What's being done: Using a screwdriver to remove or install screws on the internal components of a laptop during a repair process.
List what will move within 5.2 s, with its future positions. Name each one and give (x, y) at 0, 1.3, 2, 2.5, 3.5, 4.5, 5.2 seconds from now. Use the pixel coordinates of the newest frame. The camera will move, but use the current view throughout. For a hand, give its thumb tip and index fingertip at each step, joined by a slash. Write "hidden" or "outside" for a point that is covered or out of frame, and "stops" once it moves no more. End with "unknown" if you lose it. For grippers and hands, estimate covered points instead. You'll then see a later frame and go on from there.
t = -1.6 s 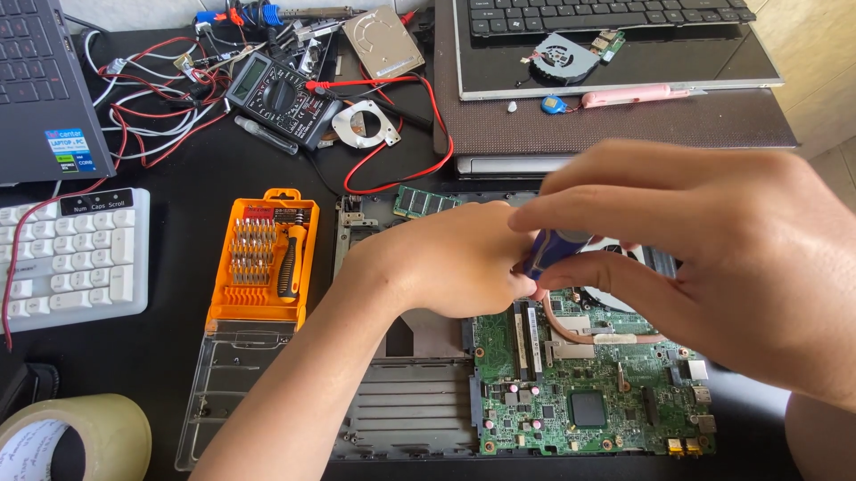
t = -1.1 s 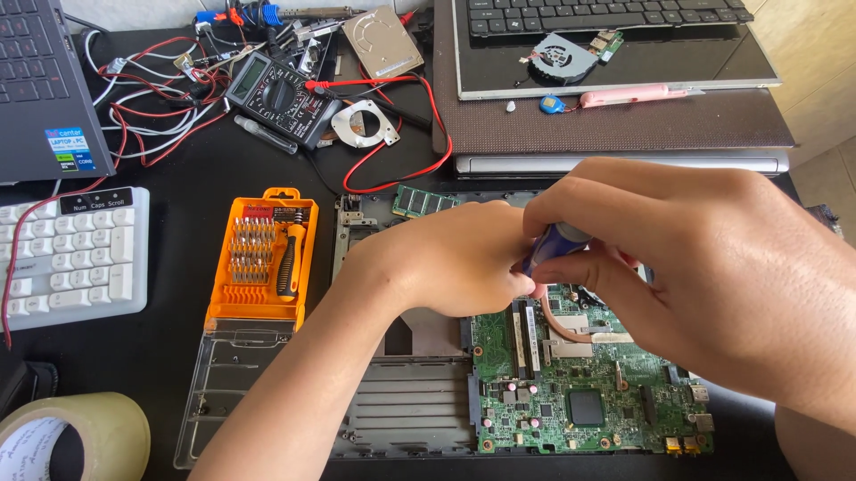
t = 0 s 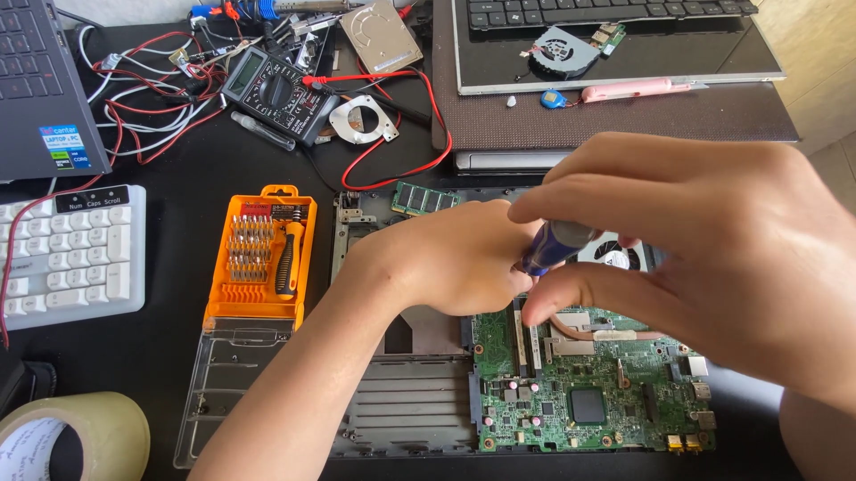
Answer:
blue and gray screwdriver: (551, 246) (571, 233) (556, 242) (555, 248) (558, 252) (570, 236) (584, 219)
left hand: (516, 267)/(499, 274) (528, 275)/(540, 307) (541, 275)/(542, 298) (521, 275)/(520, 264) (544, 283)/(508, 277) (544, 280)/(497, 284) (544, 272)/(502, 265)
right hand: (524, 306)/(522, 220) (516, 263)/(643, 255) (546, 258)/(545, 250) (543, 257)/(557, 243) (559, 261)/(537, 258) (575, 262)/(530, 202) (532, 237)/(579, 213)

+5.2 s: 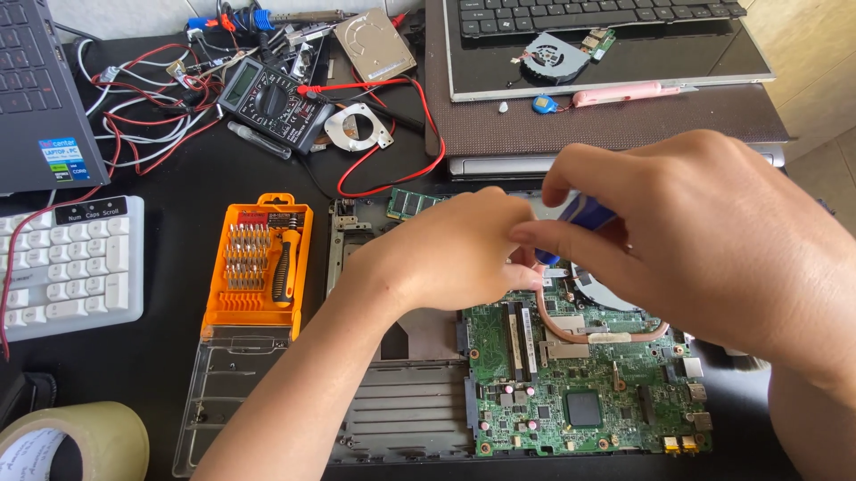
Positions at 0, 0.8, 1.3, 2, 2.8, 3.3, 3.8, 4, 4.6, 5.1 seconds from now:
blue and gray screwdriver: (575, 220) (656, 272) (659, 272) (649, 265) (653, 268) (659, 258) (643, 253) (650, 251) (637, 255) (576, 212)
left hand: (537, 273)/(495, 267) (612, 296)/(595, 302) (596, 295)/(593, 301) (606, 291)/(592, 305) (608, 299)/(576, 305) (610, 302)/(566, 319) (614, 300)/(597, 309) (609, 297)/(590, 309) (595, 290)/(586, 300) (587, 273)/(557, 293)
right hand: (524, 239)/(570, 214) (641, 291)/(633, 278) (637, 297)/(638, 287) (625, 289)/(632, 276) (654, 284)/(622, 243) (638, 306)/(654, 229) (667, 258)/(635, 218) (642, 267)/(670, 235) (678, 242)/(654, 169) (716, 199)/(707, 150)

